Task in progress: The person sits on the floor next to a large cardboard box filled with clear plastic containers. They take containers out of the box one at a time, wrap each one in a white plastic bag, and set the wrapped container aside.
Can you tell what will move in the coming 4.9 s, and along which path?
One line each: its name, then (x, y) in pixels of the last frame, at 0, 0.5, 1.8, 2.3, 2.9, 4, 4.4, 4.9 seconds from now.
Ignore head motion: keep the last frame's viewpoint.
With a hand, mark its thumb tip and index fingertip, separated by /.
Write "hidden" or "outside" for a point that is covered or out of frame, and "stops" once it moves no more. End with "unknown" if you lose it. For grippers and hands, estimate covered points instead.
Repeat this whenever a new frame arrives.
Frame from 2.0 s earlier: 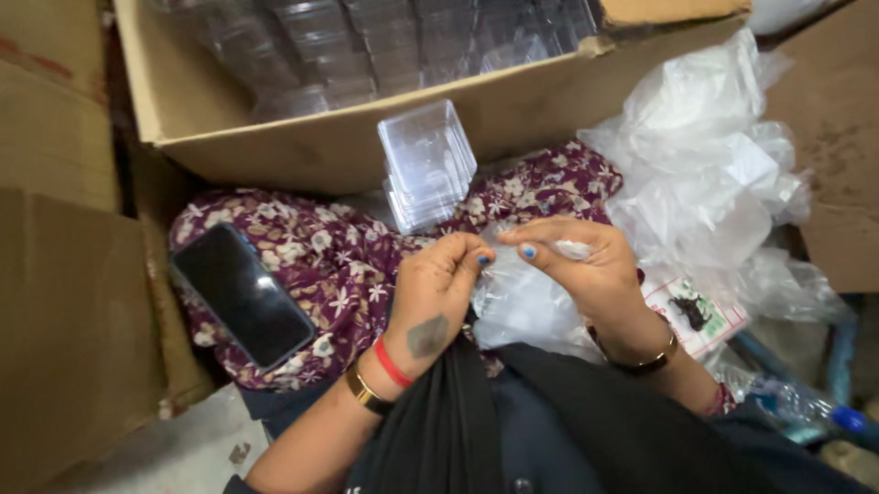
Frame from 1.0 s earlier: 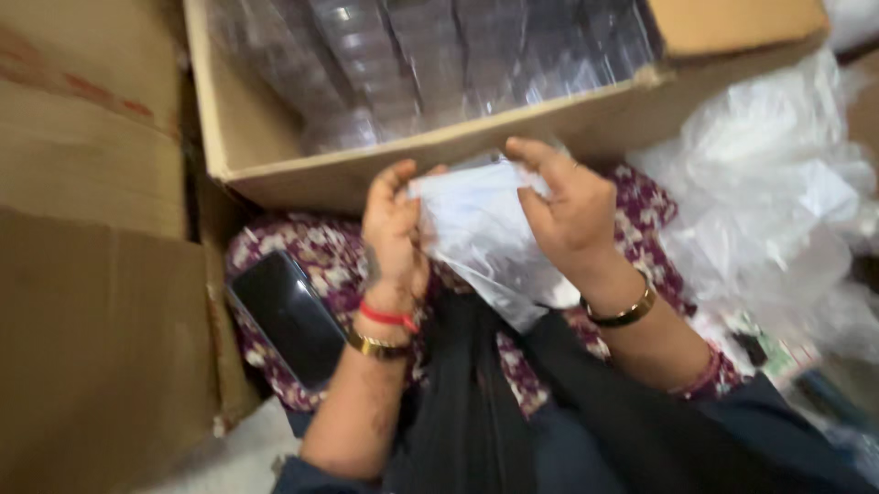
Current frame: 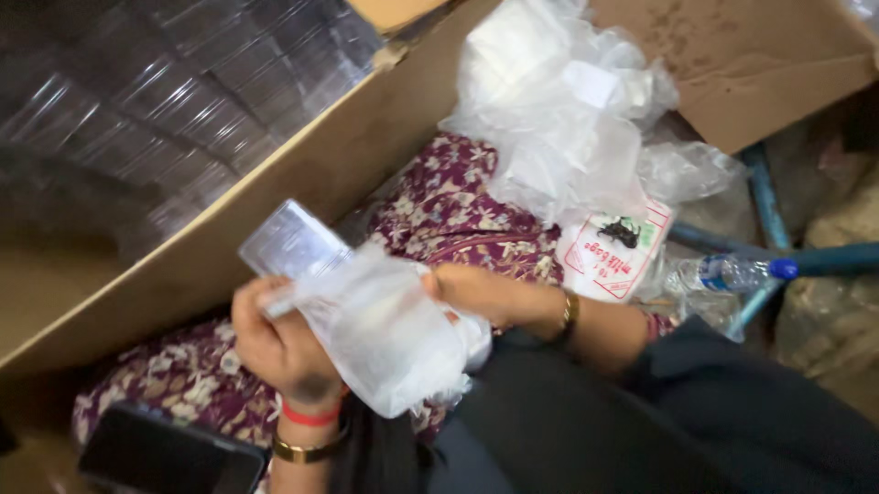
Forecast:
bunch of white plastic bags: (464, 343) (503, 249) (447, 291) (458, 297) (423, 268) (508, 291) (591, 250) (439, 290)
white plastic bag: (378, 329) (557, 185) hidden hidden hidden hidden hidden hidden
white plastic bag: hidden hidden (428, 282) (400, 278) (336, 266) (469, 227) (562, 139) hidden
clear plastic container: (295, 247) (295, 247) (295, 247) (295, 247) (306, 252) (475, 220) hidden hidden
left hand: (279, 289)/(291, 279) (373, 302)/(308, 263) (388, 278)/(385, 276) (311, 274)/(326, 277) (272, 263)/(257, 248) (356, 301)/(311, 277) (328, 326)/(281, 303) (364, 260)/(370, 262)
right hand: (424, 293)/(418, 308) (579, 158)/(552, 165) (420, 232)/(417, 232) (425, 232)/(422, 261) (338, 210)/(320, 193) (508, 208)/(486, 210) (598, 139)/(634, 111) (391, 231)/(385, 228)

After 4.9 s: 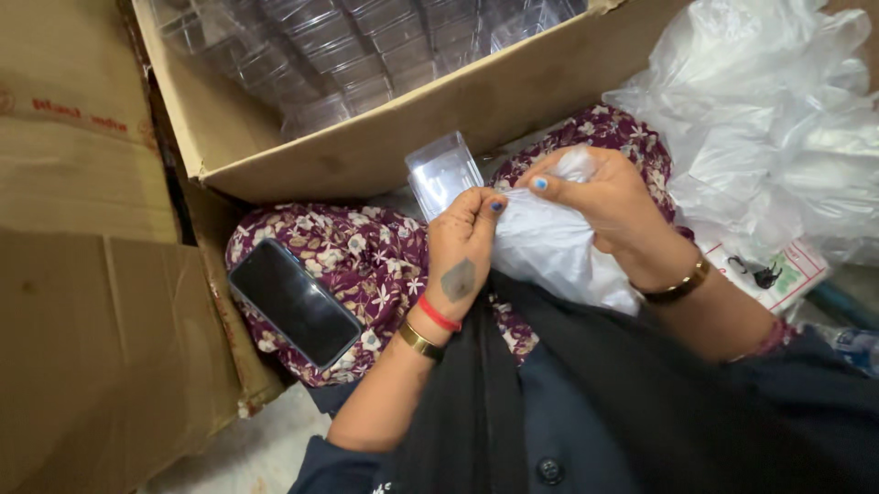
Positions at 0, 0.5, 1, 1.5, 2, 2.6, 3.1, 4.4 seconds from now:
bunch of white plastic bags: (560, 250) (529, 254) (515, 247) (479, 255) (587, 236) (607, 251) (574, 243) (537, 259)
white plastic bag: (536, 231) (483, 233) (451, 203) (431, 193) (643, 147) hidden hidden hidden
white plastic bag: hidden hidden hidden hidden hidden hidden (551, 221) (489, 241)
clear plastic container: (444, 172) (444, 172) (449, 190) (438, 189) hidden hidden hidden hidden
left hand: (499, 197)/(501, 203) (408, 193)/(423, 201) (407, 184)/(406, 164) (399, 176)/(407, 174) (436, 192)/(402, 157) (552, 241)/(535, 178) (511, 194)/(508, 195) (426, 208)/(444, 212)
right hand: (540, 177)/(531, 174) (511, 206)/(499, 217) (482, 147)/(477, 135) (462, 174)/(457, 161) (697, 161)/(648, 150) (634, 164)/(597, 164) (567, 183)/(548, 172) (526, 208)/(511, 210)

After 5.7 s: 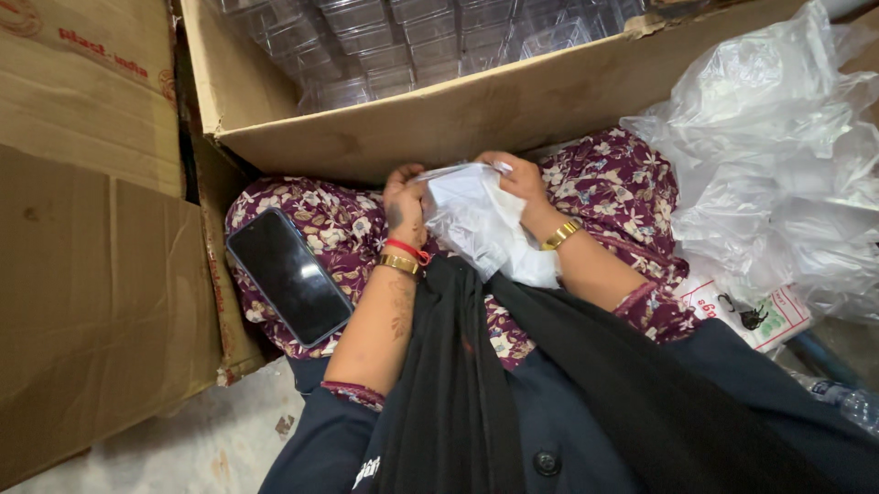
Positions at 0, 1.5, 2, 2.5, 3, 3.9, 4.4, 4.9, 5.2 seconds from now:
bunch of white plastic bags: (522, 258) (514, 279) (521, 281) (525, 271) (571, 319) (606, 351) (599, 350) (589, 343) (566, 321)
white plastic bag: (464, 213) (472, 196) (481, 193) (481, 211) (501, 247) (510, 296) (503, 297) (496, 276) (451, 224)
clear plastic container: (460, 199) (468, 178) (479, 173) (478, 188) (501, 243) (508, 300) (504, 301) (496, 276) (449, 225)
left hand: (425, 180)/(420, 161) (447, 180)/(448, 174) (447, 184)/(440, 163) (472, 206)/(463, 165) (506, 282)/(482, 217) (524, 350)/(487, 277) (513, 345)/(487, 272) (496, 312)/(473, 238) (452, 246)/(421, 198)
right hand: (487, 173)/(478, 160) (477, 204)/(489, 182) (490, 188)/(487, 166) (494, 203)/(483, 164) (526, 269)/(504, 201) (552, 309)/(520, 255) (546, 308)/(519, 258) (528, 280)/(502, 219) (509, 280)/(514, 205)

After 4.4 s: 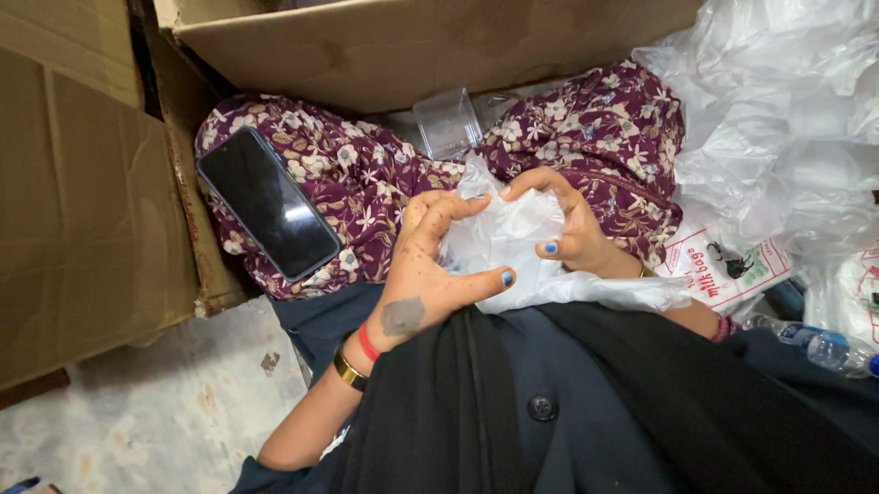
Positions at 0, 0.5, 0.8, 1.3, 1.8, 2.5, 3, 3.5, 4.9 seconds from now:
bunch of white plastic bags: (591, 288) (582, 280) (561, 257) (632, 252) (691, 253) (538, 194) (496, 201) (515, 186) (669, 245)
white plastic bag: (497, 233) (491, 210) (445, 153) (654, 169) hidden hidden hidden hidden hidden
white plastic bag: hidden hidden hidden hidden hidden (520, 160) (464, 167) (466, 141) (816, 112)
clear plastic container: (501, 231) (492, 203) (441, 149) hidden hidden hidden hidden hidden hidden
left hand: (505, 281)/(482, 206) (489, 247)/(469, 169) (446, 176)/(414, 123) (412, 183)/(357, 140) (450, 162)/(436, 112) (487, 132)/(485, 134) (402, 124)/(408, 121) (427, 105)/(439, 93) (606, 157)/(617, 113)
right hand: (540, 246)/(515, 194) (525, 214)/(499, 151) (505, 214)/(515, 133) (733, 166)/(706, 157) (719, 149)/(720, 180) (530, 92)/(517, 108) (485, 140)/(487, 147) (496, 89)/(488, 85) (764, 125)/(720, 127)

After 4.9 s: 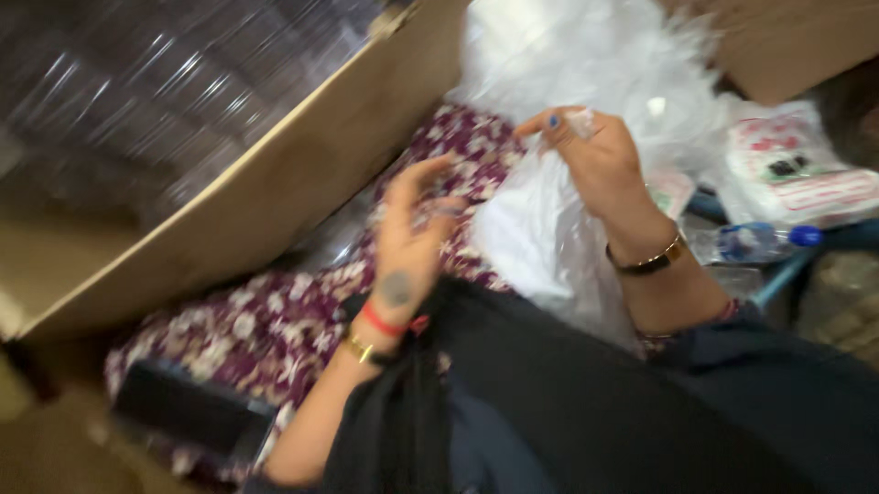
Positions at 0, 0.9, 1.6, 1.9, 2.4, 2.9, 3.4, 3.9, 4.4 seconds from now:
bunch of white plastic bags: (549, 247) (456, 268) (409, 243) (433, 248) (530, 276) (500, 202) (474, 141) (473, 136) (469, 136)
white plastic bag: hidden (425, 241) (358, 230) (374, 245) (471, 243) hidden hidden hidden hidden
clear plastic container: (330, 244) hidden (350, 225) (369, 245) (470, 237) hidden hidden hidden hidden
stack of clear plastic containers: hidden hidden hidden hidden hidden (318, 120) (318, 120) (316, 125) (341, 36)
left hand: (451, 208)/(437, 170) (372, 230)/(386, 228) (280, 214)/(279, 209) (328, 240)/(335, 225) (428, 200)/(438, 191) (193, 126)/(168, 103) (306, 139)/(299, 136) (337, 152)/(311, 143) (367, 75)/(348, 91)
right hand: (551, 121)/(529, 131) (432, 188)/(407, 216) (347, 193)/(352, 181) (370, 188)/(361, 183) (503, 216)/(495, 207) unknown

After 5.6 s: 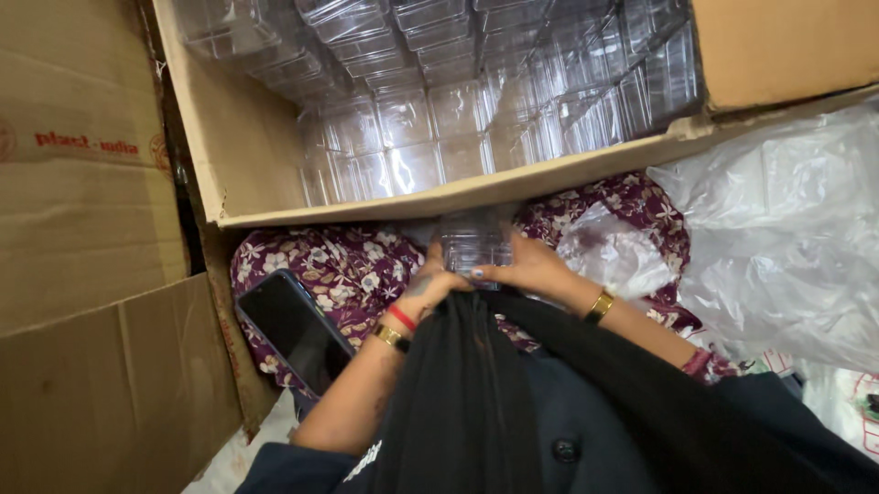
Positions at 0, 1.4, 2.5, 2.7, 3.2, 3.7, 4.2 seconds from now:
bunch of white plastic bags: (611, 254) (600, 279) (597, 279) (596, 278) (602, 268) (609, 248) (589, 276)
stack of clear plastic containers: (475, 250) (482, 225) (482, 225) (482, 225) hidden hidden hidden
stack of clear plastic containers: hidden (571, 73) (582, 61) (575, 69) (483, 219) (458, 228) (453, 241)
left hand: (472, 277)/(461, 232) (571, 156)/(541, 132) (589, 34)/(545, 59) (585, 45)/(531, 59) (420, 229)/(425, 155) (442, 229)/(428, 204) (491, 62)/(484, 58)
right hand: (480, 270)/(489, 225) (607, 229)/(614, 235) (601, 232)/(604, 226) (601, 232)/(604, 227) (615, 217)/(620, 220) (507, 240)/(498, 216) (602, 225)/(608, 218)

